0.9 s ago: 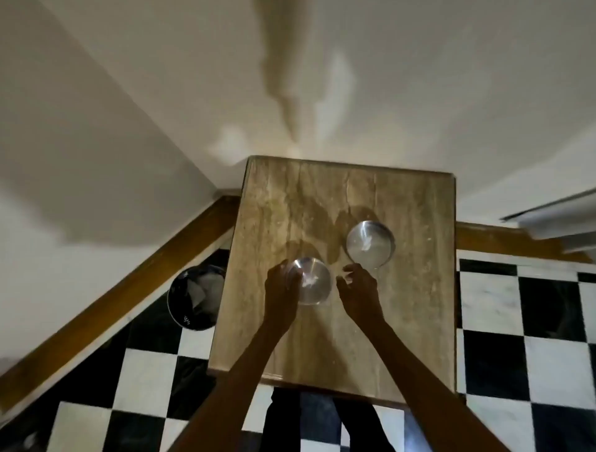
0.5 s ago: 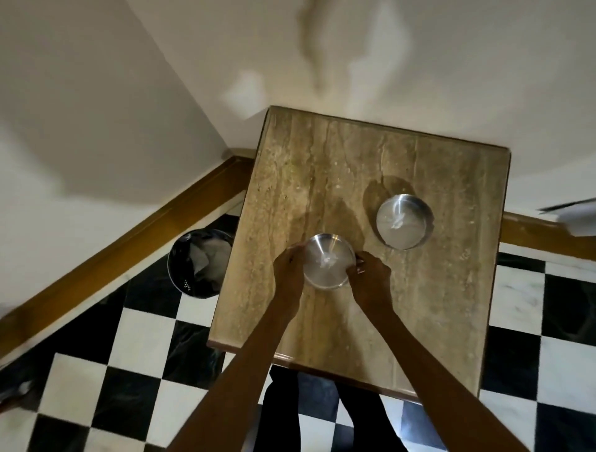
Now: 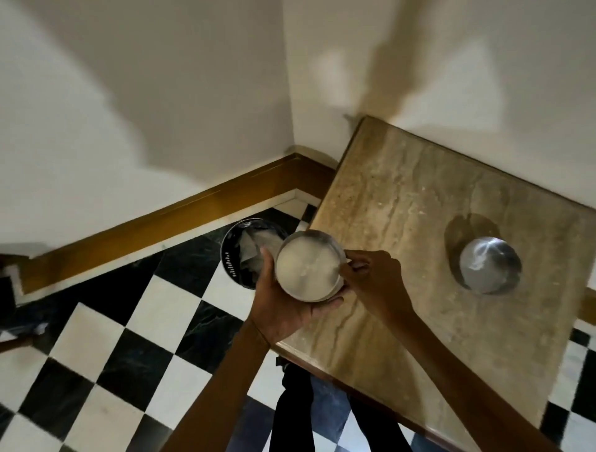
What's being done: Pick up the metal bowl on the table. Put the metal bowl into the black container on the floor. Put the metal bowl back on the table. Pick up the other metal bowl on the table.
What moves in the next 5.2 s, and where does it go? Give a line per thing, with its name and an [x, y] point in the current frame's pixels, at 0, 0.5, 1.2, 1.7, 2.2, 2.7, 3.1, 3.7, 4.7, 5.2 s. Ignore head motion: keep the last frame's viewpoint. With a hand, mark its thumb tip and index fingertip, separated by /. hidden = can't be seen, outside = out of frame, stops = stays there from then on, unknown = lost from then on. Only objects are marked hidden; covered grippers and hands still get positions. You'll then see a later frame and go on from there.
small steel bowl: [310, 267] [253, 249] [253, 246] [254, 247] [253, 250] [278, 241] [395, 233] [443, 205] stops
small steel bowl: [490, 266] [490, 266] [490, 266] [490, 266] [490, 266] [490, 266] [490, 266] [490, 266] [385, 283] [247, 251]
left hand: [272, 249]/[329, 259] [257, 245]/[252, 241] [264, 265]/[238, 224] [267, 268]/[244, 226] [268, 269]/[244, 228] [281, 241]/[275, 225] [382, 209]/[389, 218] [434, 203]/[433, 205] [363, 271]/[394, 291] [225, 237]/[249, 240]
right hand: [345, 267]/[338, 265] [265, 241]/[263, 229] [235, 283]/[237, 241] [238, 283]/[242, 243] [241, 282]/[244, 243] [301, 232]/[302, 219] [424, 229]/[414, 232] [483, 220]/[478, 221] [418, 286]/[411, 277] [267, 247]/[266, 228]

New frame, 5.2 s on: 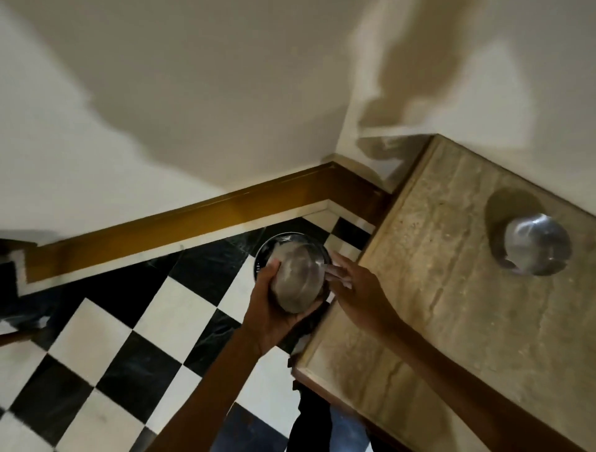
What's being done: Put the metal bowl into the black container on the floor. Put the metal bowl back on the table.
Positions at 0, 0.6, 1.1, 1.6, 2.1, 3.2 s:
small steel bowl: [300, 276] [287, 262] [291, 259] [294, 261] [316, 258] [568, 289]
left hand: [284, 261]/[304, 264] [305, 287]/[276, 236] [313, 282]/[281, 235] [314, 284]/[282, 236] [304, 242]/[313, 245] [571, 298]/[559, 291]
right hand: [329, 277]/[326, 252] [275, 306]/[278, 258] [278, 300]/[284, 250] [282, 298]/[288, 251] [347, 257]/[351, 232] outside

